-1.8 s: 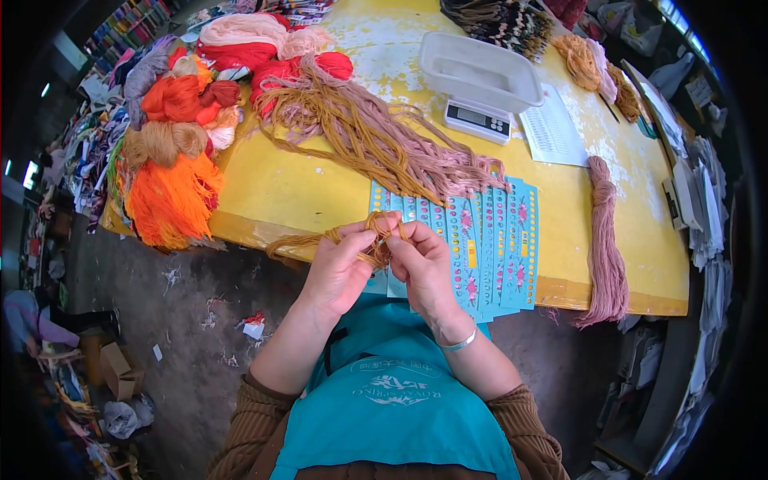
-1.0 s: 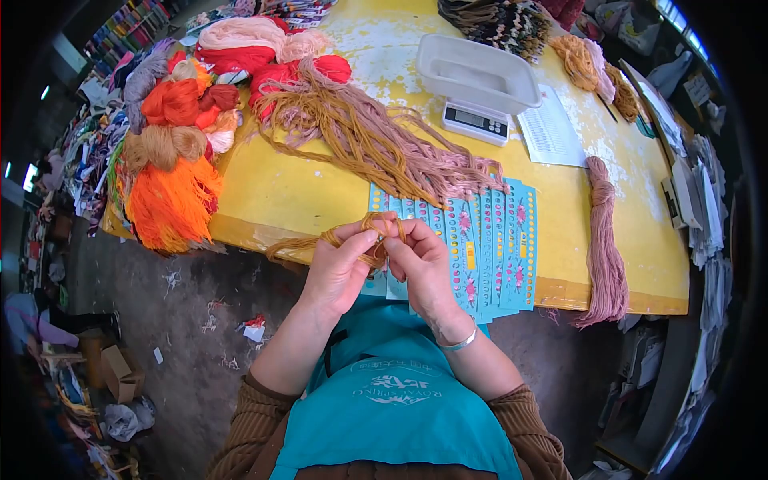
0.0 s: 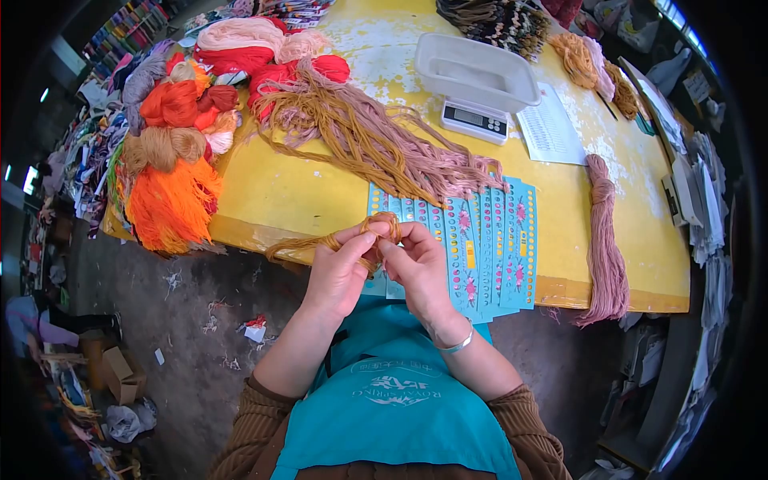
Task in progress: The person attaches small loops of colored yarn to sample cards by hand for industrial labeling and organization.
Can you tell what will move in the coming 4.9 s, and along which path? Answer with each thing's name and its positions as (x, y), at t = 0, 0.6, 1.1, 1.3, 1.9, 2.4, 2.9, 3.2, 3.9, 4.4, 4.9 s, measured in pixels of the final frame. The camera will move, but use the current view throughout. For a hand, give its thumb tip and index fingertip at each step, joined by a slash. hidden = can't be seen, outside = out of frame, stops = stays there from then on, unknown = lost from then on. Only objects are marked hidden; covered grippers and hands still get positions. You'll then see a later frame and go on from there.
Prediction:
mustard yarn bundle: (330, 241) (330, 241) (333, 241) (333, 242) (332, 243) (330, 243) (329, 243) (322, 239) (198, 301) (176, 242) (407, 217)
mustard yarn strands: hidden hidden hidden hidden hidden hidden hidden hidden (500, 192) (635, 251) (561, 228)
left hand: (370, 237)/(383, 225) (368, 237)/(386, 226) (371, 235)/(391, 228) (373, 235)/(392, 227) (373, 237)/(390, 231) (367, 235)/(386, 230) (374, 237)/(385, 228) (346, 228)/(358, 230) (119, 307)/(121, 312) (152, 222)/(156, 209) (461, 221)/(470, 202)
right hand: (384, 242)/(388, 237) (375, 249)/(375, 239) (384, 248)/(384, 242) (384, 247)/(390, 243) (387, 246)/(394, 245) (390, 247)/(396, 245) (391, 245)/(397, 242) (380, 249)/(383, 247) (640, 121)/(641, 130) (685, 146)/(678, 135) (468, 228)/(463, 226)

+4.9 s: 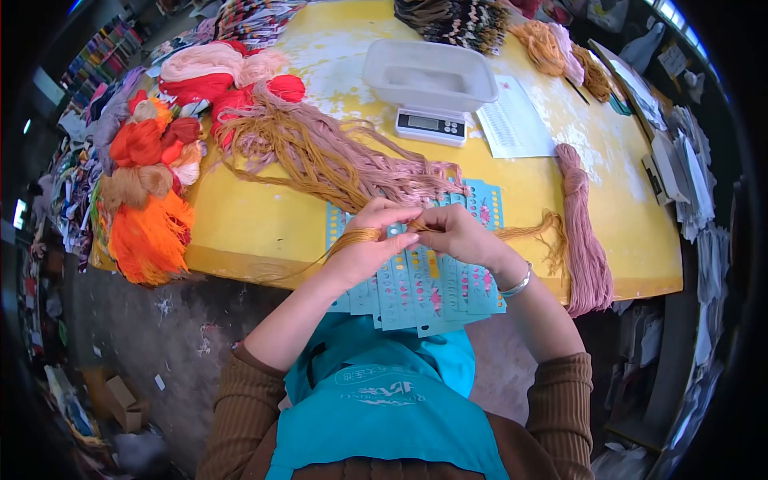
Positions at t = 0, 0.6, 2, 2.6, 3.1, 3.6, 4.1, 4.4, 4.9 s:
mustard yarn bundle: (354, 238) (378, 212) (388, 209) (372, 209) (393, 220) (299, 248) (330, 228) (335, 231) (297, 212)
mustard yarn strands: (518, 232) (521, 230) (521, 233) (516, 234) (518, 232) (352, 204) (380, 225) (391, 223) (366, 220)
turquoise sample card: (430, 270) (430, 270) (448, 272) (443, 272) (447, 273) (448, 274) (444, 276) stops
left hand: (409, 235)/(417, 215) (414, 206)/(421, 213) (421, 218)/(424, 223) (409, 212)/(410, 219) (428, 224)/(430, 226) (263, 194)/(265, 202) (364, 232)/(358, 223) (370, 227)/(363, 222) (332, 215)/(325, 218)
right hand: (417, 241)/(414, 240) (443, 210)/(442, 205) (432, 220)/(434, 214) (422, 219)/(432, 215) (425, 215)/(431, 212) (421, 212)/(431, 212) (425, 227)/(426, 217) (430, 225)/(431, 219) (423, 231)/(428, 218)

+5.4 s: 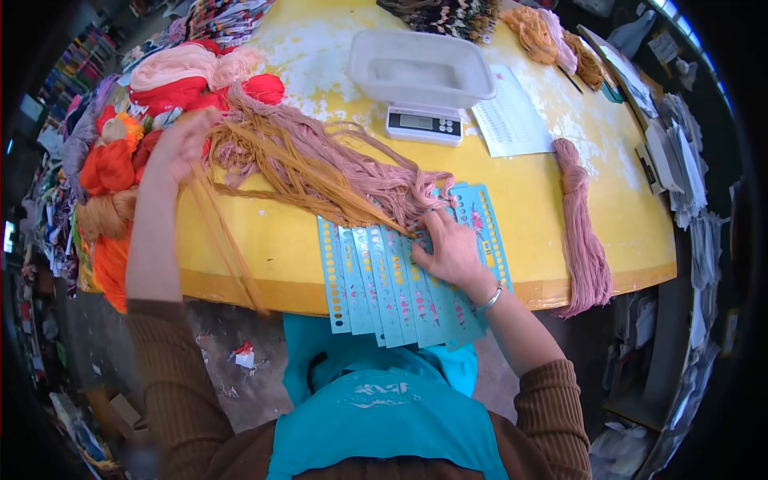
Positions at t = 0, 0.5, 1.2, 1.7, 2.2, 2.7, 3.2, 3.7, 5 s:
mustard yarn bundle: (210, 210) (244, 217) (250, 313) (249, 307) (251, 304) (252, 303) stops
mustard yarn strands: (330, 186) (329, 203) hidden hidden hidden hidden hidden hidden hidden
left hand: (202, 118)/(209, 116) (227, 186)/(262, 171) (299, 290)/(329, 275) (311, 290)/(321, 273) (316, 288)/(326, 272) (315, 284)/(324, 269) (315, 282)/(328, 267) (305, 281)/(321, 268) (301, 285)/(339, 267)
right hand: (418, 246)/(427, 227) (414, 241)/(420, 223) (337, 290)/(335, 295) (339, 293)/(333, 302) (336, 293)/(330, 296) (341, 285)/(333, 292) (337, 287)/(335, 291) (367, 265)/(361, 269) (335, 290)/(334, 291)

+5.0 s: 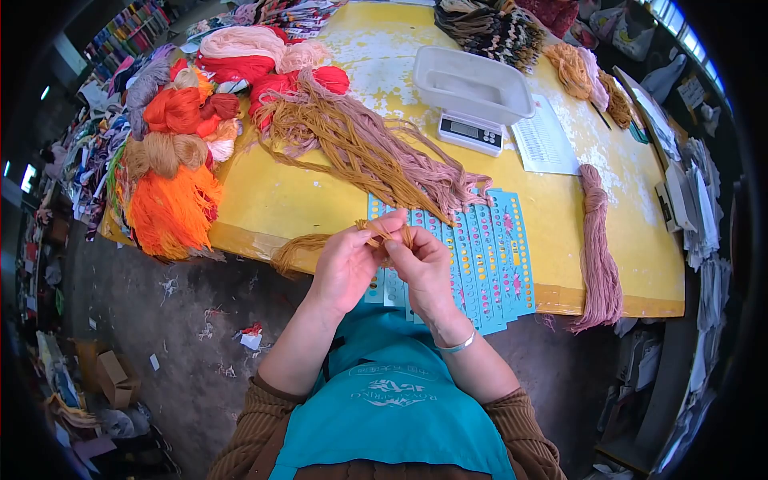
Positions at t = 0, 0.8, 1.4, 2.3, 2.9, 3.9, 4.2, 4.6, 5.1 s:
mustard yarn bundle: (316, 241) (319, 241) (318, 241) (319, 241) (319, 241) (318, 240) (317, 241) (289, 249) (136, 278)
mustard yarn strands: hidden hidden hidden hidden hidden hidden hidden (405, 222) (583, 190)
left hand: (361, 230)/(397, 221) (369, 232)/(402, 218) (372, 234)/(400, 219) (379, 242)/(399, 227) (379, 242)/(400, 229) (377, 240)/(396, 228) (380, 240)/(395, 232) (226, 205)/(225, 209) (92, 272)/(92, 271)
right hand: (390, 241)/(389, 242) (386, 245)/(384, 241) (397, 239)/(397, 242) (396, 240)/(397, 247) (396, 244)/(395, 245) (394, 244)/(394, 244) (392, 246)/(390, 251) (479, 185)/(471, 193) (678, 187)/(674, 188)

